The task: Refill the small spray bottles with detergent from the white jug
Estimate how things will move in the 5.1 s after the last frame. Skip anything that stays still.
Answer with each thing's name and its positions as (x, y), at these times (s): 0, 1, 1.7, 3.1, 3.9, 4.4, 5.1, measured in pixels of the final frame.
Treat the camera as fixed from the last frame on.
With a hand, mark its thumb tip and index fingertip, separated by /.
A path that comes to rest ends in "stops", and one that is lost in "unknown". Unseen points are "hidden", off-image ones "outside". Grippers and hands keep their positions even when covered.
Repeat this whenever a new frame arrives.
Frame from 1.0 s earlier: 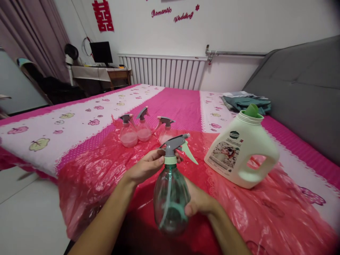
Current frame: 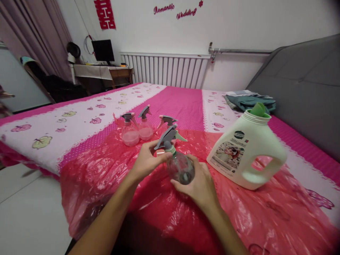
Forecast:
green spray bottle: (178, 162) (186, 169) (188, 164) (188, 165) (176, 158) (179, 156) (179, 169)
left hand: (175, 153)/(173, 144) (175, 170)/(174, 157) (172, 160)/(171, 149) (171, 162)/(174, 151) (163, 152)/(165, 145) (159, 144)/(169, 142) (162, 158)/(175, 153)
right hand: (171, 179)/(183, 157) (199, 157)/(191, 162) (207, 154)/(198, 169) (209, 154)/(197, 179) (202, 157)/(185, 153) (195, 166)/(193, 152) unknown

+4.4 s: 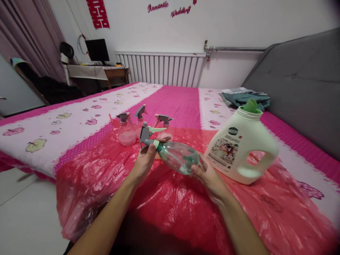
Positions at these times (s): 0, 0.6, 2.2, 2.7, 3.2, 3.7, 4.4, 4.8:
green spray bottle: (175, 154) (175, 167) hidden (187, 126) stops
pink translucent bottle: (165, 134) (165, 134) (165, 134) (165, 134) (187, 134) (181, 164) (175, 177) (179, 166)
grey and pink spray head with tube: (164, 119) (164, 119) (164, 119) (165, 118) (195, 109) (183, 138) (175, 143) (173, 141)
left hand: (154, 143)/(165, 141) (156, 157)/(170, 151) unknown

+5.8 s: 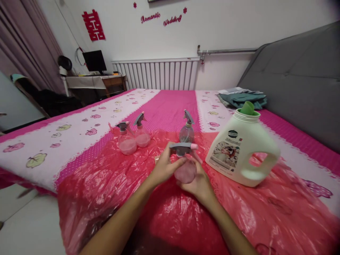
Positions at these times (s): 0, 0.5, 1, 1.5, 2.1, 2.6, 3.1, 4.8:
pink translucent bottle: (185, 170) (184, 169) (188, 169) (195, 172) (213, 175) (209, 175) (213, 176) (218, 180)
grey and pink spray head with tube: (182, 148) (171, 142) (121, 106) (156, 143) (156, 152) stops
white detergent jug: (242, 149) (242, 149) (242, 149) (242, 149) (242, 149) (242, 149) (235, 141) hidden
left hand: (188, 156)/(182, 150) (185, 149)/(174, 146) (135, 112)/(138, 115) (153, 145)/(152, 145) (158, 151)/(155, 146) (234, 132)/(225, 114) (247, 139)/(235, 117) unknown
right hand: (178, 180)/(186, 160) (177, 179)/(188, 159) (181, 179)/(192, 161) (186, 182)/(199, 162) (202, 184)/(216, 163) (199, 183)/(213, 164) (202, 185)/(216, 165) (209, 191)/(220, 168)

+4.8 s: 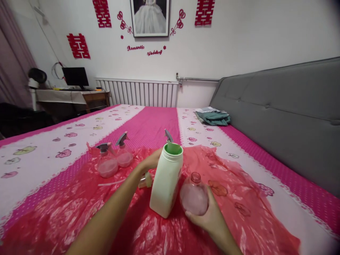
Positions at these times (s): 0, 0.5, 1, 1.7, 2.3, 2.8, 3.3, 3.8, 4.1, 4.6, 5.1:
pink translucent bottle: (194, 196) (198, 194) (200, 195) (192, 158) (195, 159) (199, 165) (198, 167) (198, 166) (198, 166) (197, 164) (196, 161)
white detergent jug: hidden hidden (156, 174) (146, 171) (132, 181) stops
right hand: (188, 208)/(196, 184) (190, 206)/(202, 184) (192, 201)/(202, 182) (184, 170)/(190, 150) (189, 169)/(195, 150) (198, 174)/(197, 156) (198, 174)/(196, 157) (204, 171)/(197, 155) (209, 173)/(197, 154) (208, 171)/(196, 151) (206, 168)/(194, 150)

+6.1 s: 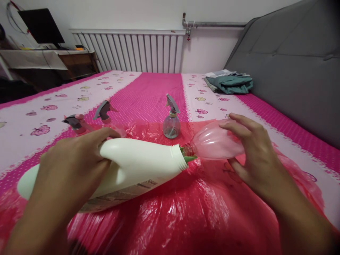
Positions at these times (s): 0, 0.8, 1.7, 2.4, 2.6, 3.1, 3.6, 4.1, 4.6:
pink translucent bottle: (217, 141) (218, 140) (220, 137) (219, 135) (220, 135) (218, 131) stops
right hand: (233, 152)/(221, 126) (233, 148)/(219, 125) (233, 145)/(221, 122) (242, 146)/(231, 116) (247, 147)/(232, 115) (235, 145)/(234, 114) (234, 145)/(229, 111) (241, 155)/(221, 116) (238, 155)/(218, 120)

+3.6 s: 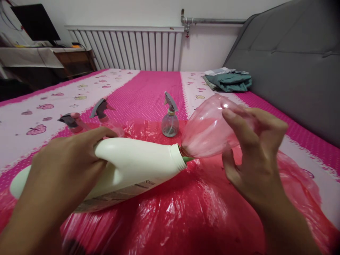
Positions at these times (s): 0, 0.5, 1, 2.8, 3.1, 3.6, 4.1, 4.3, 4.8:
pink translucent bottle: (214, 129) (214, 129) (214, 129) (217, 128) (218, 128) (224, 133) (226, 136) (239, 130) (239, 125)
left hand: (105, 151)/(111, 143) (103, 153)/(111, 144) (104, 154)/(111, 145) (103, 156)/(111, 146) (102, 154)/(111, 146) (104, 158)/(112, 147) (107, 157)/(113, 149) (102, 155)/(110, 147) (97, 157)/(106, 149)
right hand: (233, 143)/(227, 108) (240, 153)/(219, 113) (237, 154)/(216, 118) (216, 155)/(246, 107) (207, 153)/(247, 106) (227, 166)/(241, 114) (217, 162)/(239, 105) (221, 161)/(257, 103) (240, 153)/(253, 106)

